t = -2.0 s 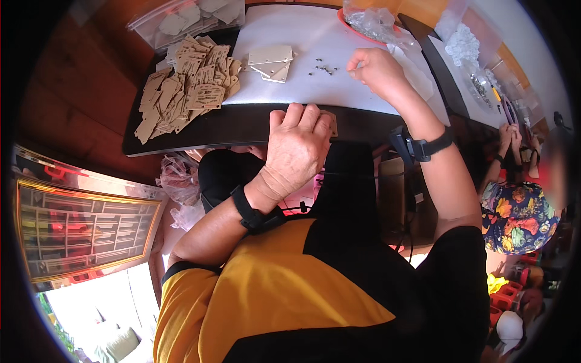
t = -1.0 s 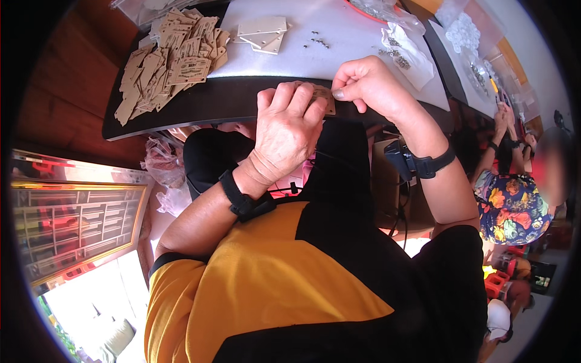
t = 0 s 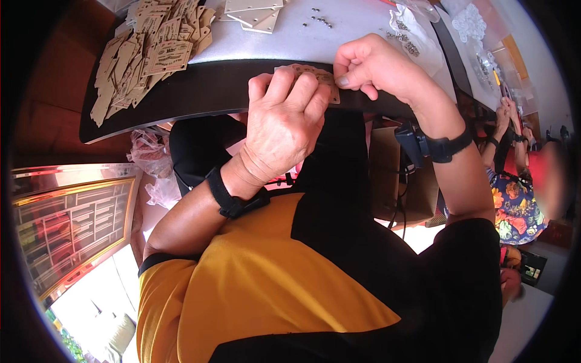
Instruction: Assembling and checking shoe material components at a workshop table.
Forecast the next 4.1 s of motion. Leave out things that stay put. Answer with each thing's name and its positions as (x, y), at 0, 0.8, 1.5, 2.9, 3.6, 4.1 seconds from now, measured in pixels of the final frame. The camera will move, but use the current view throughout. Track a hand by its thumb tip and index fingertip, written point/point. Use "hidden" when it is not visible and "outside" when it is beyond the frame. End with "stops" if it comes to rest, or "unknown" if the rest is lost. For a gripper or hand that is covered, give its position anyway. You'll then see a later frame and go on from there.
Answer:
left hand: (315, 108)/(329, 88) (318, 110)/(330, 91) (317, 104)/(324, 87) (304, 111)/(309, 96) stops
right hand: (343, 81)/(343, 82) (342, 81)/(344, 83) (335, 78)/(341, 77) (328, 26)/(332, 23) (336, 50)/(341, 52) (320, 65)/(324, 66)

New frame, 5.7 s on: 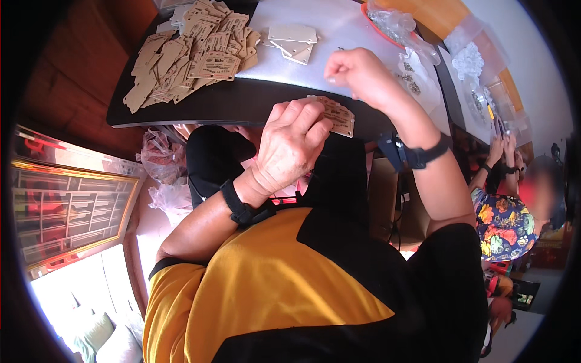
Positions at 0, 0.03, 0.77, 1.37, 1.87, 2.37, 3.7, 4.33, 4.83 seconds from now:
left hand: (322, 135)/(330, 121) (321, 135)/(330, 122) (316, 141)/(331, 130) (318, 143)/(328, 128) (315, 138)/(329, 127) (315, 141)/(330, 130) (337, 98)/(339, 89) (368, 179)/(374, 164) (391, 207)/(397, 203)
right hand: (334, 74)/(334, 73) (332, 82)/(331, 81) (329, 99)/(327, 101) (327, 104)/(328, 105) (333, 99)/(333, 98) (327, 101)/(327, 101) (367, 79)/(364, 73) (341, 90)/(348, 86) (277, 272)/(284, 274)

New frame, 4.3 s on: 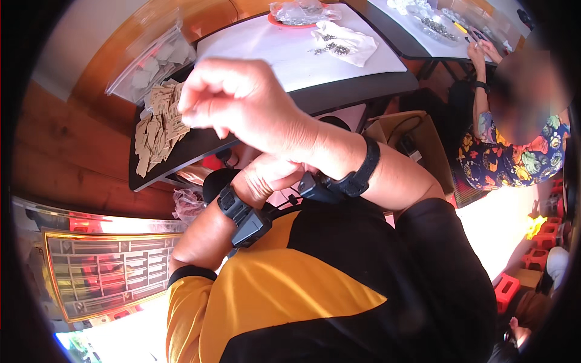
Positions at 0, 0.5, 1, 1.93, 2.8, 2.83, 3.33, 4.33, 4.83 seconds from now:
tan printed shoe label: (179, 126) (179, 126) (179, 126) (179, 126) (185, 127) (185, 127) (187, 116) (199, 118) (224, 128)
cream backing piece with holes: (217, 76) (217, 76) (217, 76) (217, 76) (217, 76) (217, 76) (217, 76) (225, 74) (236, 104)
left hand: (312, 154)/(325, 139) (346, 169)/(353, 163) (351, 173)/(361, 154) (187, 144)/(156, 130) (183, 147)/(157, 133) (183, 147)/(157, 132) (215, 129)/(198, 110) (205, 126)/(196, 109) (216, 114)/(218, 100)
right hand: (187, 115)/(189, 110) (191, 231)/(186, 227) (181, 278)/(178, 277) (211, 83)/(210, 78) (198, 115)/(184, 105) (198, 114)/(184, 103) (202, 115)/(194, 104) (245, 77)/(225, 60) (261, 99)/(237, 85)

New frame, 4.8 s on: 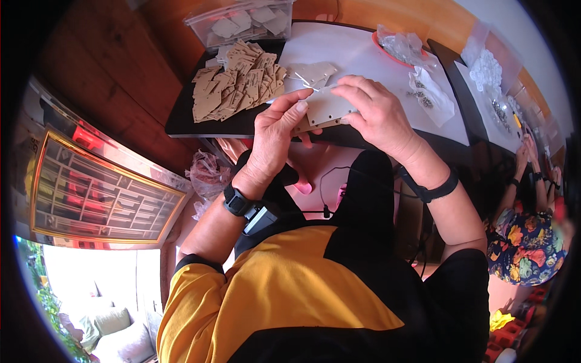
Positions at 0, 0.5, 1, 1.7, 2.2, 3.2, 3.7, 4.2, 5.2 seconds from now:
tan printed shoe label: (313, 125) hidden hidden hidden hidden (369, 140) (374, 135) (376, 137) (379, 140)
cream backing piece with holes: (327, 106) (345, 109) (354, 118) (350, 120) (356, 122) (365, 148) (372, 140) (365, 134) (374, 149)
left hand: (306, 106)/(310, 92) (333, 114)/(337, 92) (336, 125)/(347, 111) (338, 125)/(344, 110) (339, 124)/(345, 114) (351, 148)/(350, 139) (346, 152)/(357, 125) (345, 137)/(356, 119) (353, 145)/(364, 139)
right hand: (351, 114)/(340, 90) (358, 119)/(360, 97) (355, 130)/(361, 116) (358, 127)/(364, 118) (360, 127)/(368, 120) (373, 145)/(378, 135) (385, 139)/(390, 131) (374, 138)/(378, 132) (386, 145)/(387, 139)

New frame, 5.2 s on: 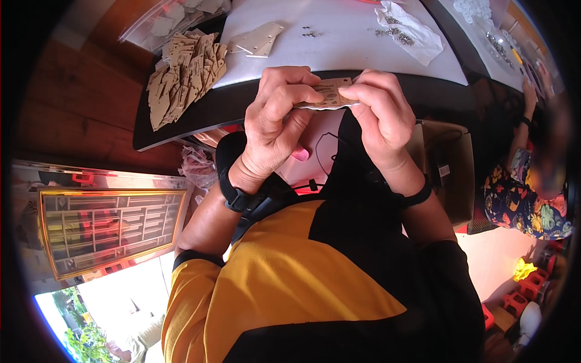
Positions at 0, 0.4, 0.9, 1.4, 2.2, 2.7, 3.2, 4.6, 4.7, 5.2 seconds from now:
cream backing piece with holes: (325, 107) (325, 113) (317, 98) (319, 96) (314, 92) (317, 96) (319, 95) (317, 92) (317, 91) (329, 73)
left hand: (310, 106)/(318, 96) (316, 115)/(318, 102) (318, 104)/(309, 93) (314, 97)/(316, 83) (307, 85)/(309, 80) (311, 91)/(314, 88) (313, 90)/(316, 85) (309, 85)/(311, 83) (308, 84)/(310, 82) (325, 65)/(324, 61)
right hand: (354, 96)/(349, 89) (351, 102)/(347, 93) (345, 96)/(340, 84) (336, 94)/(334, 79) (366, 53)/(369, 53) (384, 32)/(377, 30) (386, 25)/(383, 23) (399, 56)/(402, 56) (397, 54)/(399, 54) (340, 55)/(349, 53)

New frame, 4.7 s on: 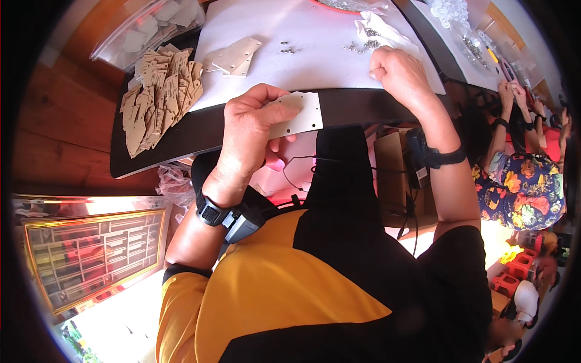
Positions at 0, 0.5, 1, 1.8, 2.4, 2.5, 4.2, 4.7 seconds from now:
cream backing piece with holes: (299, 113) (311, 95) (312, 98) (314, 102) (314, 102) (314, 101) (331, 100) (328, 93)
left hand: (290, 107)/(291, 104) (307, 87)/(306, 82) (312, 92)/(310, 84) (315, 98)/(312, 90) (314, 98)/(312, 90) (314, 98)/(312, 89) (314, 97)/(315, 87) (313, 91)/(313, 83)
right hand: (377, 68)/(379, 68) (323, 76)/(332, 74) (324, 82)/(333, 82) (325, 85)/(320, 80) (325, 84)/(321, 83) (326, 84)/(322, 83) (352, 44)/(353, 43) (335, 70)/(337, 66)

